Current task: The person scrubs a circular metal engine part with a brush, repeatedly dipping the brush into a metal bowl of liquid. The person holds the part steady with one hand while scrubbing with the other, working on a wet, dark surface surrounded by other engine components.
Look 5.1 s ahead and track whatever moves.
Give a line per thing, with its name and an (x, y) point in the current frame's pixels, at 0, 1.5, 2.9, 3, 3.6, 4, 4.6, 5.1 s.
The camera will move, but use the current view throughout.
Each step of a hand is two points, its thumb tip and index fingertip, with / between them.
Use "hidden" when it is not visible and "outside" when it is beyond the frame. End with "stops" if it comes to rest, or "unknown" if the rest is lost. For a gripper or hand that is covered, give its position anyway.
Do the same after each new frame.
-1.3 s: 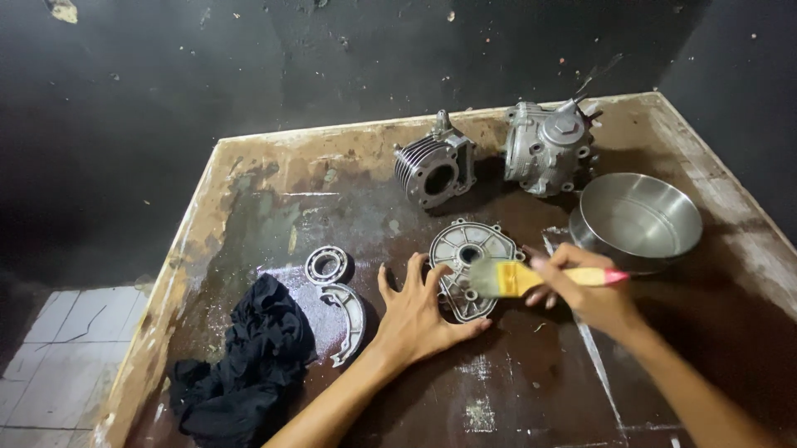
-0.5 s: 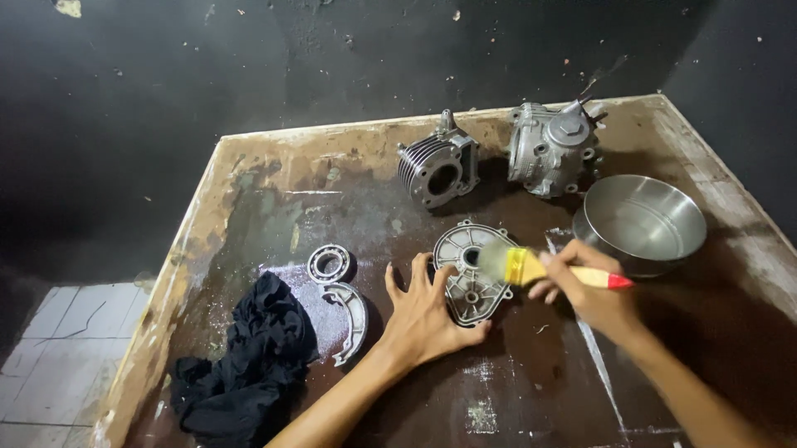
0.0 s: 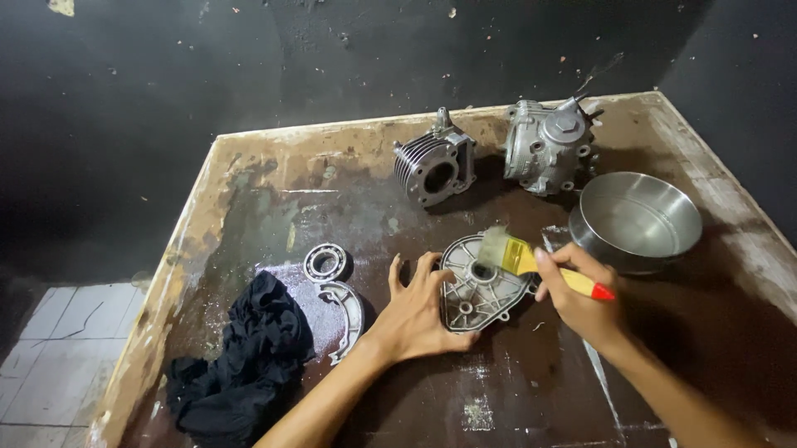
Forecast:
yellow paintbrush with red tip: (544, 266) (535, 272) (520, 290) (534, 270) (533, 268) (527, 285) (528, 283) (535, 274)
right hand: (541, 257)/(543, 268) (532, 265)/(535, 273) (513, 288)/(515, 296) (529, 264)/(530, 273) (526, 267)/(529, 275) (520, 279)/(520, 287) (522, 278)/(523, 287) (530, 264)/(531, 272)

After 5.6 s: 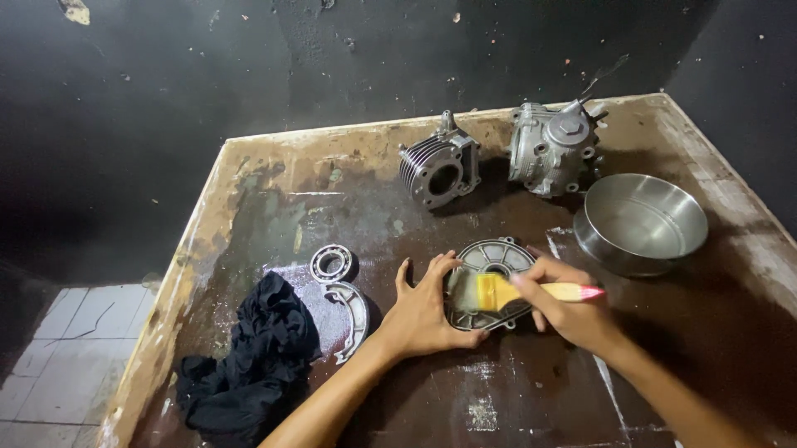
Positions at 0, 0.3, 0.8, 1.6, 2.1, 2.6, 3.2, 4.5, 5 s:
yellow paintbrush with red tip: (524, 291) (525, 302) (544, 293) (548, 290) (546, 293) (551, 280) (544, 276) (555, 276) (544, 288)
round ribbed metal engine cover: (492, 285) (492, 286) (492, 285) (491, 285) (490, 286) (490, 288) (453, 260) (468, 272) (465, 271)
left hand: (484, 340)/(455, 260) (483, 341)/(455, 261) (482, 342)/(454, 261) (480, 342)/(453, 262) (480, 343)/(454, 264) (481, 344)/(461, 268) (476, 306)/(428, 252) (480, 347)/(468, 295) (478, 344)/(463, 298)
right hand: (519, 284)/(523, 296) (518, 293)/(524, 308) (535, 281)/(548, 297) (541, 272)/(543, 293) (540, 278)/(546, 297) (545, 264)/(545, 283) (539, 263)/(539, 279) (549, 259)/(550, 279) (535, 277)/(541, 293)

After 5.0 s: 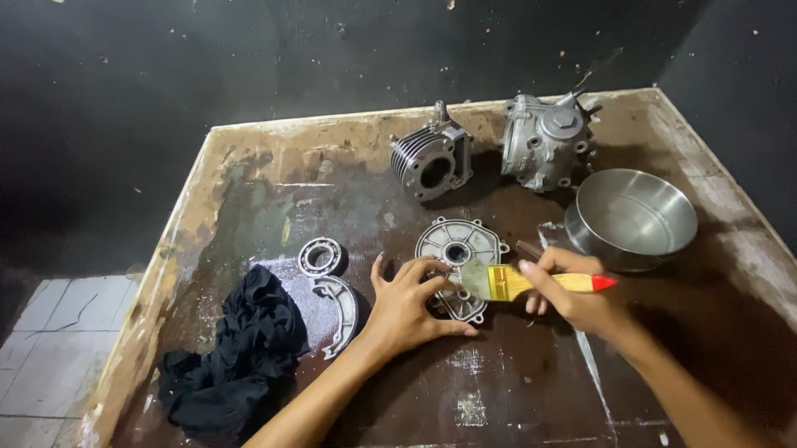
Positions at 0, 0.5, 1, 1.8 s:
yellow paintbrush with red tip: (537, 283) (545, 265) (550, 267) (541, 278)
right hand: (528, 271)/(533, 287) (539, 255)/(541, 268) (544, 254)/(543, 270) (533, 268)/(539, 284)

